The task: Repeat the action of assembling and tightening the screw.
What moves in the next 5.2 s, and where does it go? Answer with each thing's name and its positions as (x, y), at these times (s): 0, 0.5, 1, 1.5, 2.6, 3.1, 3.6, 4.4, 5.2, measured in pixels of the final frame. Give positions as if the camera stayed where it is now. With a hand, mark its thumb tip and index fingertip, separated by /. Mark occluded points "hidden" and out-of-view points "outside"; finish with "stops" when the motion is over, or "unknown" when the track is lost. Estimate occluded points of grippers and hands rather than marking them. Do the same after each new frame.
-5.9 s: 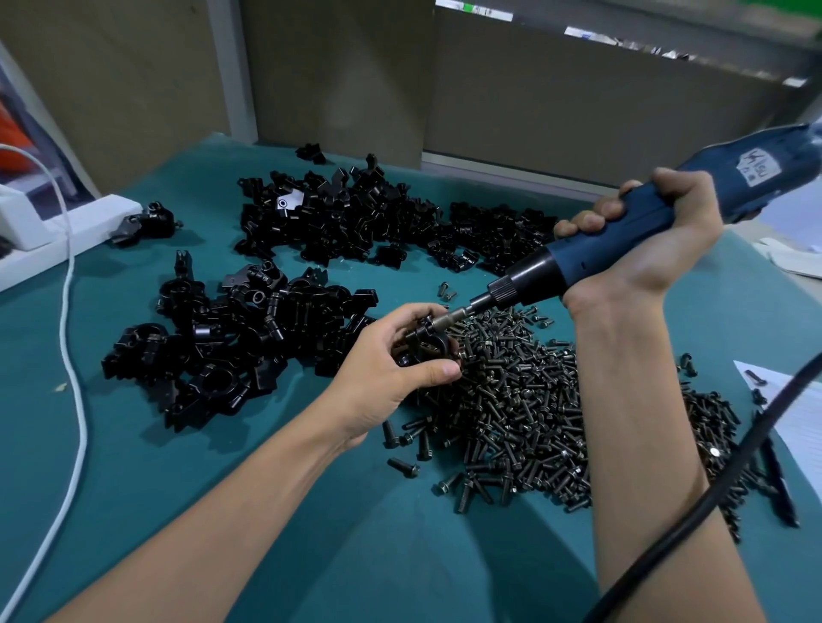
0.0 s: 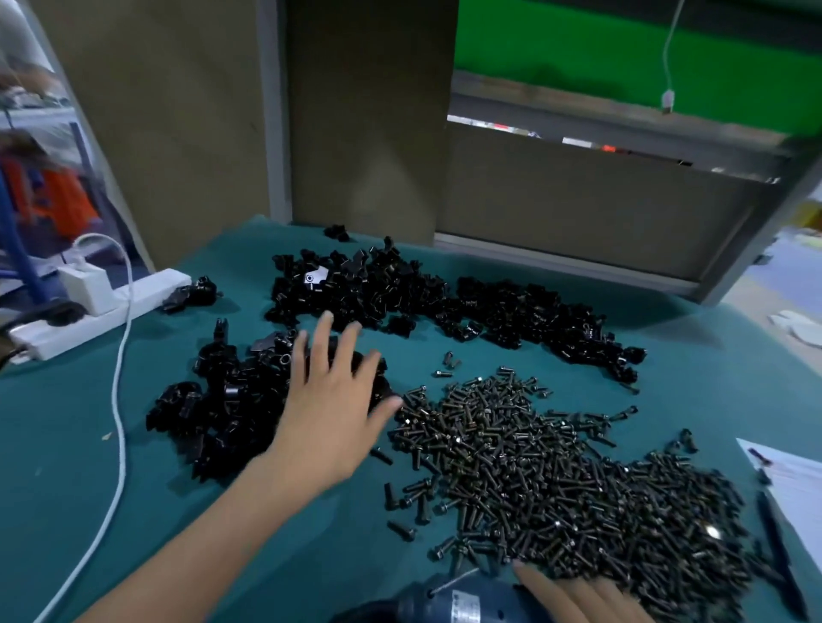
black clamp body: hidden hidden (434, 364) (436, 402) (455, 401) (461, 403) (462, 405) (450, 405) (405, 363)
small black clamp cap: hidden hidden hidden hidden (469, 384) (471, 387) (478, 393) (458, 384) (413, 354)

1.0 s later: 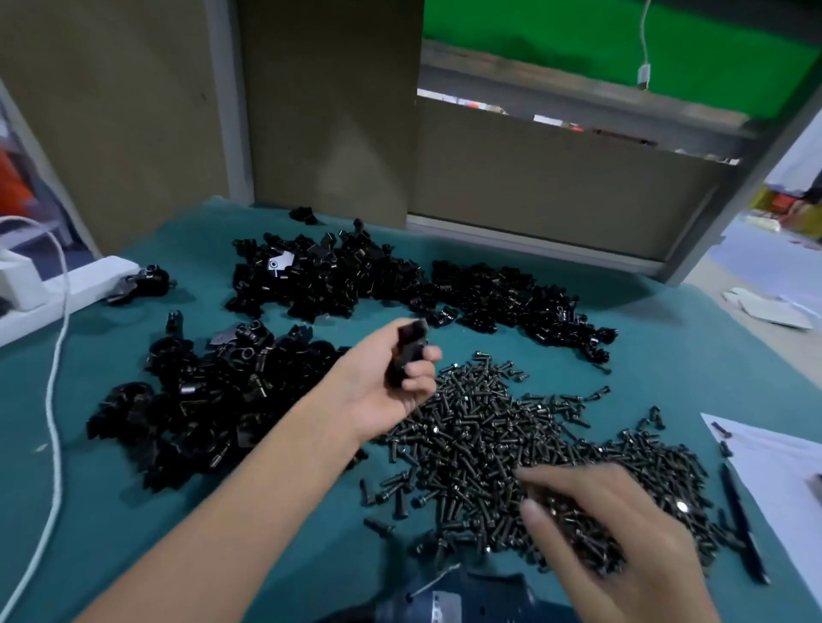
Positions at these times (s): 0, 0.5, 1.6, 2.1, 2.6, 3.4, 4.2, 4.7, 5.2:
black clamp body: (407, 352) (411, 390) (430, 389) (436, 391) (437, 394) (424, 394) (377, 351) (381, 353) (424, 380)
small black clamp cap: hidden hidden (444, 371) (446, 375) (454, 380) (433, 372) (385, 341) (389, 344) (433, 376)
left hand: (420, 323)/(421, 343) (419, 394)/(427, 368) (450, 394)/(445, 380) (443, 392)/(449, 367) (442, 396)/(448, 369) (430, 386)/(438, 373) (372, 336)/(380, 333) (379, 339)/(384, 339) (426, 373)/(424, 367)
right hand: (512, 516)/(506, 480) (506, 329)/(516, 313) (455, 378)/(460, 379) (448, 390)/(453, 353) (458, 393)/(449, 363) (435, 393)/(440, 355) (464, 412)/(435, 402) (443, 416)/(441, 407) (449, 357)/(458, 346)

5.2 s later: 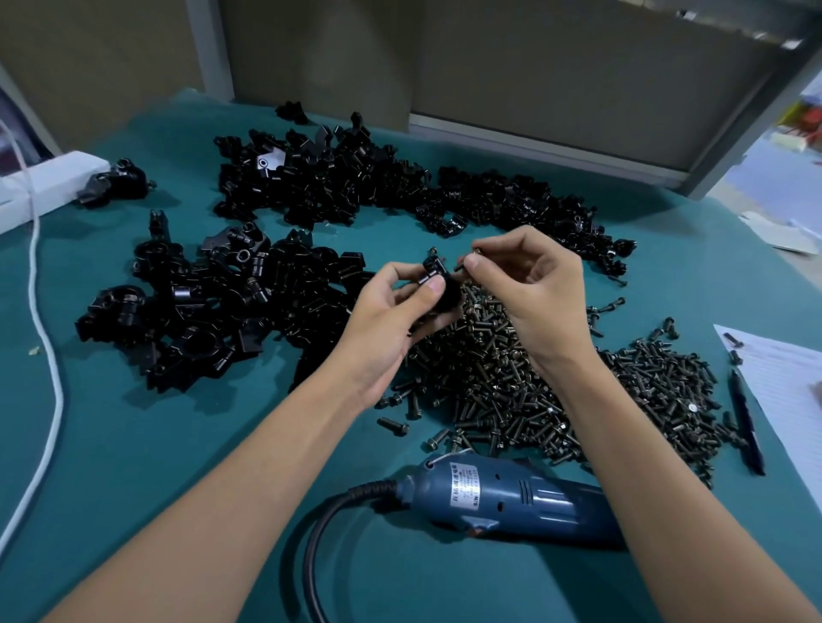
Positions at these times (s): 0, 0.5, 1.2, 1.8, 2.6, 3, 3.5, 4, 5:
blue electric screwdriver: (550, 504) (550, 504) (550, 504) (550, 504) (550, 504) (550, 504) outside (666, 178) (641, 178)
black clamp body: (435, 290) (441, 295) (412, 277) (414, 278) (426, 293) (411, 284) (406, 291) (415, 305) (426, 316)
small black clamp cap: (446, 285) (451, 291) (423, 271) (424, 272) (437, 284) (422, 278) (412, 280) (423, 294) (433, 305)
left hand: (438, 282)/(436, 276) (444, 286)/(444, 279) (408, 264)/(409, 261) (409, 266)/(411, 262) (418, 269)/(433, 271) (422, 278)/(432, 264) (439, 307)/(430, 267) (448, 331)/(443, 283) (453, 339)/(454, 291)
right hand: (465, 263)/(476, 249) (453, 276)/(464, 264) (444, 406)/(449, 398) (445, 404)/(448, 401) (459, 292)/(451, 263) (485, 488)/(486, 482) (459, 583)/(454, 552) (631, 188)/(638, 208) (604, 144)/(620, 162)

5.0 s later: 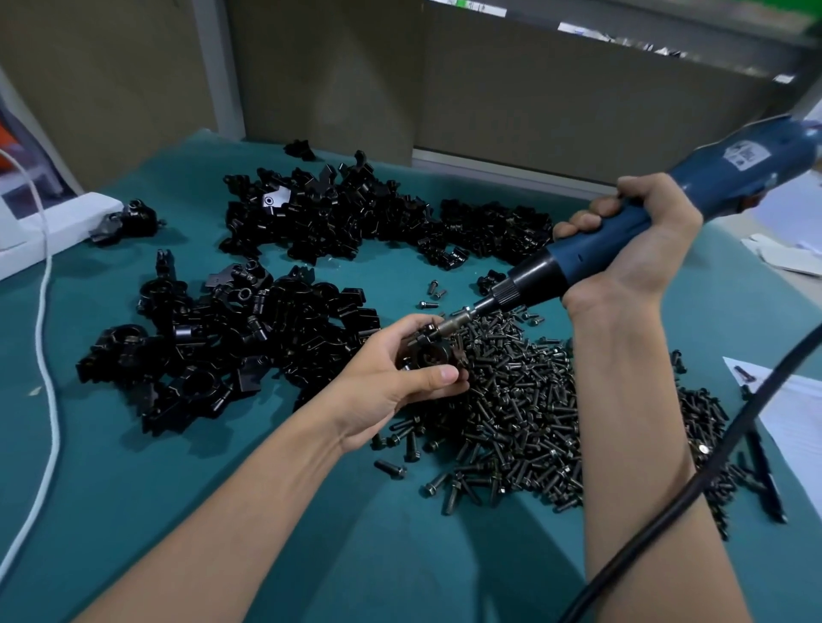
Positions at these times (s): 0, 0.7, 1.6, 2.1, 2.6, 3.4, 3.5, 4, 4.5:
blue electric screwdriver: (640, 222) (637, 224) (632, 224) (648, 209) (662, 216) (653, 217) stops
black clamp body: (429, 353) (430, 351) (433, 355) (440, 359) (411, 330) (419, 336) (419, 336) (421, 336) (430, 346)
small black clamp cap: (435, 343) (436, 341) (440, 344) (446, 348) (420, 321) (429, 327) (429, 327) (431, 327) (438, 337)
dark metal screw: hidden hidden hidden hidden (443, 327) (446, 341) (446, 341) (448, 344) hidden
left hand: (456, 378)/(457, 327) (460, 377)/(455, 321) (463, 381)/(469, 343) (467, 386)/(475, 351) (439, 357)/(436, 312) (449, 365)/(450, 319) (450, 365)/(451, 319) (452, 360)/(453, 320) (456, 353)/(465, 335)
right hand: (602, 186)/(618, 204) (603, 189)/(619, 205) (600, 189)/(616, 207) (619, 171)/(631, 169) (641, 176)/(659, 173) (633, 183)/(638, 171) (630, 182)/(635, 170) stops

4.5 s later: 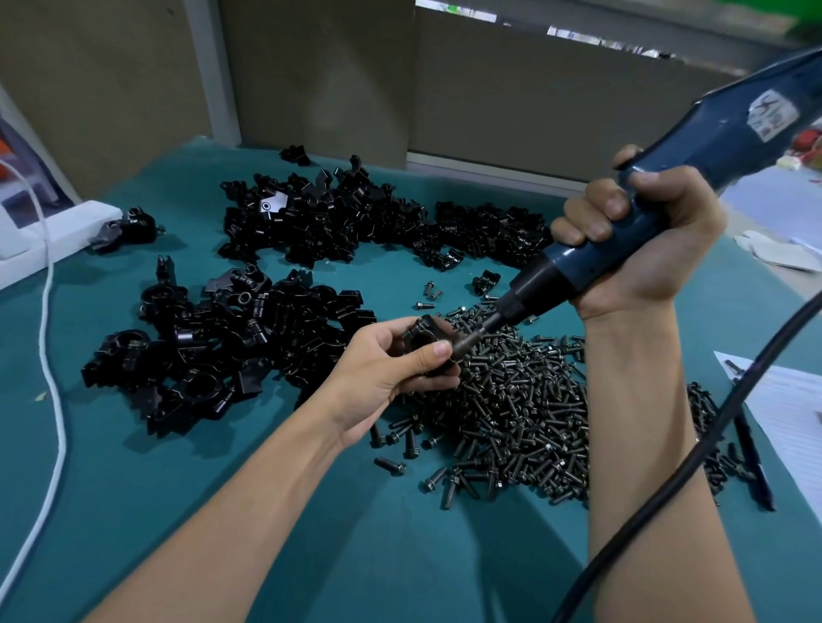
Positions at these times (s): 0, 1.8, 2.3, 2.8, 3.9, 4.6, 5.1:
blue electric screwdriver: (636, 216) hidden (521, 555) stops
black clamp body: (425, 344) hidden (311, 406) stops
small black clamp cap: (434, 337) hidden (333, 396) (333, 396) hidden hidden hidden
black clamp body: hidden hidden hidden hidden (434, 314) (422, 335) (432, 322)
small black clamp cap: (484, 283) (484, 283) (484, 283) (484, 283) (476, 276) (461, 291) (442, 310)
left hand: (451, 351)/(460, 334) (367, 263)/(348, 255) unknown

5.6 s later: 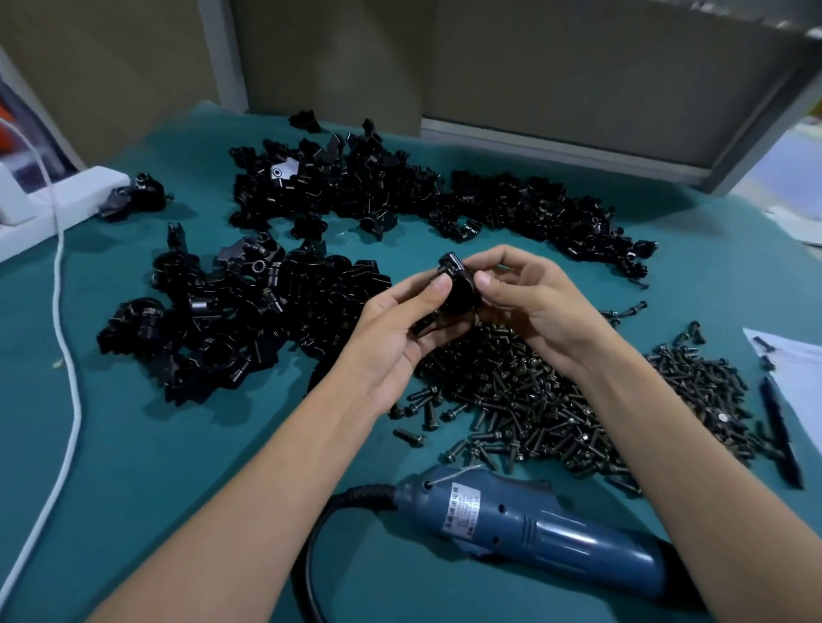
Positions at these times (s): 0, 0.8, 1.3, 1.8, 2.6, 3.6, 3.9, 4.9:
small black clamp cap: (462, 283) (454, 285) (456, 294) (466, 296) (463, 292) (451, 287) (452, 288) (470, 297)
left hand: (446, 282)/(459, 272) (443, 281)/(445, 277) (448, 289)/(446, 281) (457, 296)/(454, 287) (453, 289)/(456, 278) (441, 284)/(440, 274) (441, 282)/(440, 277) (448, 282)/(467, 283)
right hand: (473, 281)/(463, 269) (487, 398)/(476, 390) (506, 296)/(502, 294) (483, 262)/(460, 257) (469, 254)/(458, 249) (496, 399)/(480, 386) (500, 465)/(509, 439) (499, 284)/(515, 286)

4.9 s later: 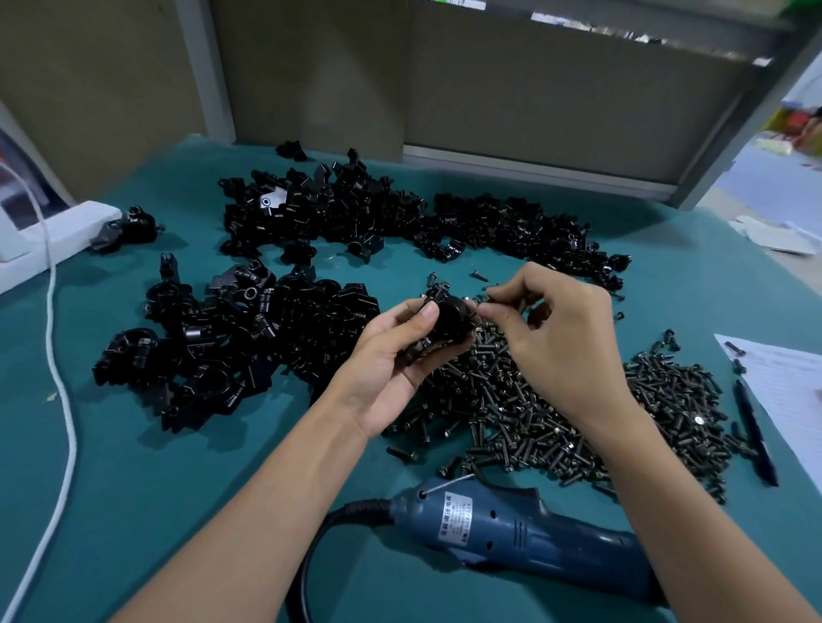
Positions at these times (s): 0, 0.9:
black clamp body: (442, 322) (417, 318)
small black clamp cap: (453, 316) (427, 313)
left hand: (431, 302)/(451, 303) (421, 300)/(429, 300)
right hand: (479, 302)/(495, 304) (497, 553)/(507, 465)

